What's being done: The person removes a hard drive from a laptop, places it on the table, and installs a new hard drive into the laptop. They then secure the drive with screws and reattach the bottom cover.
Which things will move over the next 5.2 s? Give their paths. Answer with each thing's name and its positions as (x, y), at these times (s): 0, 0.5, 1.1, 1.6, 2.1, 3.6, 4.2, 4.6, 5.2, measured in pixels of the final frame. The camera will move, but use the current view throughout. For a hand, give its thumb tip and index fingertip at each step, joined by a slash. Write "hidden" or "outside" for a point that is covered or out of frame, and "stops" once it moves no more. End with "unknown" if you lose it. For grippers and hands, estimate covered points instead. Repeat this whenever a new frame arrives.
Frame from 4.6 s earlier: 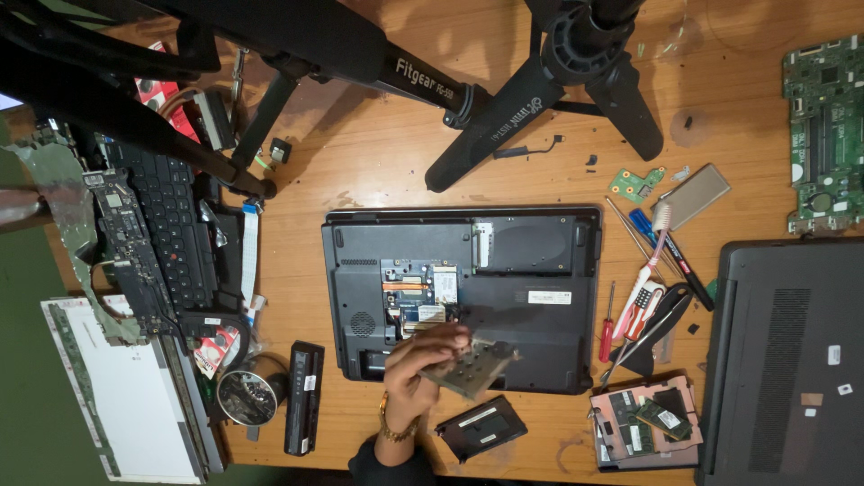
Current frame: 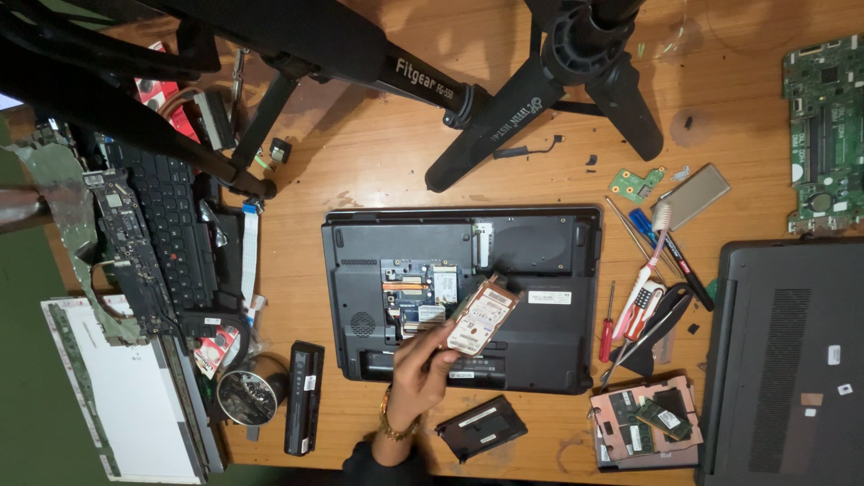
hard drive in metal caddy: (482, 317) (466, 328) (384, 333) (439, 387) (517, 367) (536, 283) stops
black laptop with open compartments: (462, 300) (462, 300) (462, 299) (465, 327) stops
left hand: (454, 353)/(451, 321) (432, 355)/(424, 327) (359, 365)/(344, 336) (401, 401)/(400, 373) (491, 411)/(497, 404) (500, 304)/(509, 278) (500, 327)/(483, 241) (491, 332)/(484, 245) (491, 329)/(484, 244)

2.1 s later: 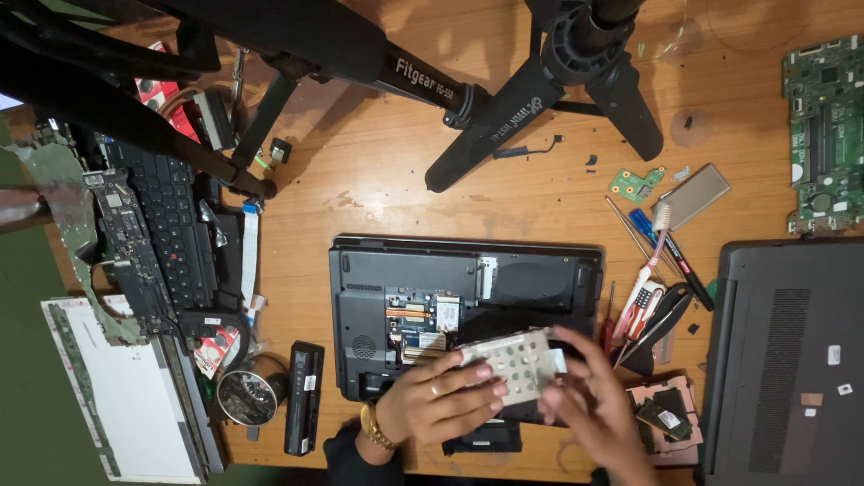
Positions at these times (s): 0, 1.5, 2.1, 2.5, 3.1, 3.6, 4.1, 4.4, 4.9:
hard drive in metal caddy: (510, 367) (528, 283) (523, 282) (524, 282) (522, 282) (523, 282) (515, 287) stops
left hand: (488, 411)/(494, 405) (497, 305)/(506, 279) (497, 328)/(480, 241) (488, 333)/(481, 245) (488, 330)/(481, 244) (491, 331)/(491, 252) (490, 329)/(495, 262) (488, 331)/(495, 262) (486, 330)/(487, 262)
right hand: (549, 392)/(560, 338) (558, 279)/(573, 286) (561, 278)/(570, 286) (562, 278)/(568, 284) (562, 278)/(562, 280) (566, 282)/(579, 288) (573, 325)/(595, 317) (635, 430)/(649, 412) (454, 474)/(465, 437)

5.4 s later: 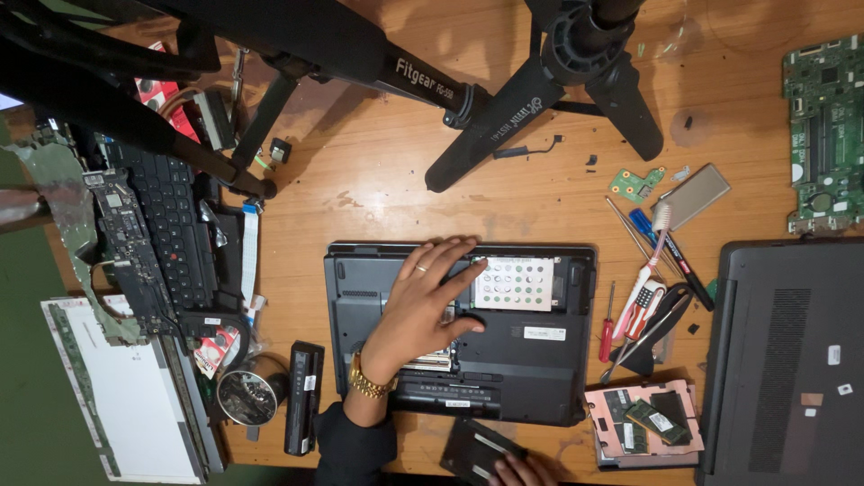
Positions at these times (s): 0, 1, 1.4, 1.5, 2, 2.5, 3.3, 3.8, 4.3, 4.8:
black laptop with open compartments: (459, 331) (456, 349) stops
black plastic drive cover: (483, 452) (511, 423) (530, 404) (513, 394) (510, 383) (516, 318) (514, 317) (515, 316) stops
left hand: (485, 333)/(485, 263) (481, 349)/(483, 282) (479, 391)/(492, 363) (468, 396)/(480, 370) (454, 352)/(470, 338) (439, 298)/(426, 266) (486, 346)/(481, 293) (480, 339)/(483, 292) (479, 335)/(485, 291) (475, 331)/(485, 291)
right hand: (483, 461)/(482, 449) (578, 435)/(586, 412) (515, 424)/(524, 397) (495, 414)/(509, 398) (522, 395)/(564, 365) (529, 326)/(563, 293) (522, 321)/(565, 286) (521, 320)/(565, 282) (554, 311)/(567, 286) (548, 311)/(565, 284)

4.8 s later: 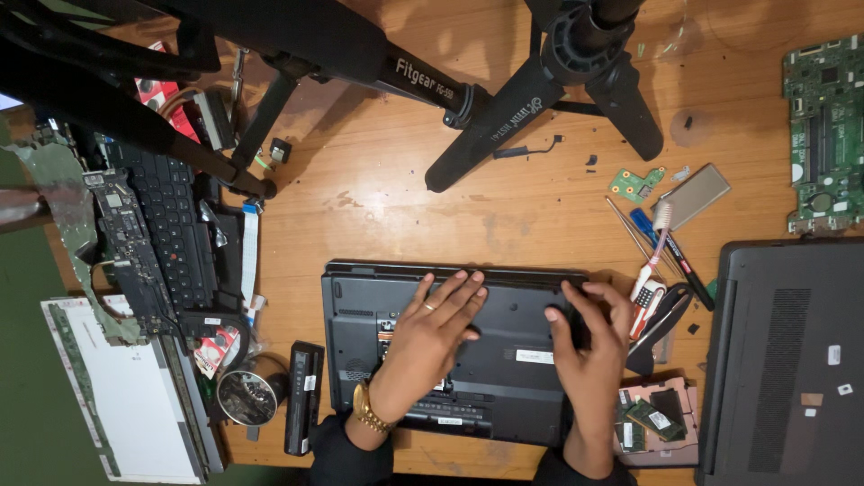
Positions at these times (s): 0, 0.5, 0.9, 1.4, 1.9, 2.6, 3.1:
white and orange electric screwdriver: (644, 306) (644, 306) (644, 306) (644, 306) (644, 306) (685, 445) (617, 434)
left hand: (476, 333)/(485, 292) (470, 314)/(473, 279) (488, 334)/(474, 273) (480, 332)/(501, 296) (522, 328)/(509, 298) (545, 315)/(555, 296) (548, 332)/(572, 329)
right hand: (549, 312)/(566, 286) (538, 318)/(563, 286) (526, 323)/(565, 284) (523, 329)/(564, 285) (626, 325)/(660, 318) (657, 403)/(680, 377) (635, 421)/(617, 387)

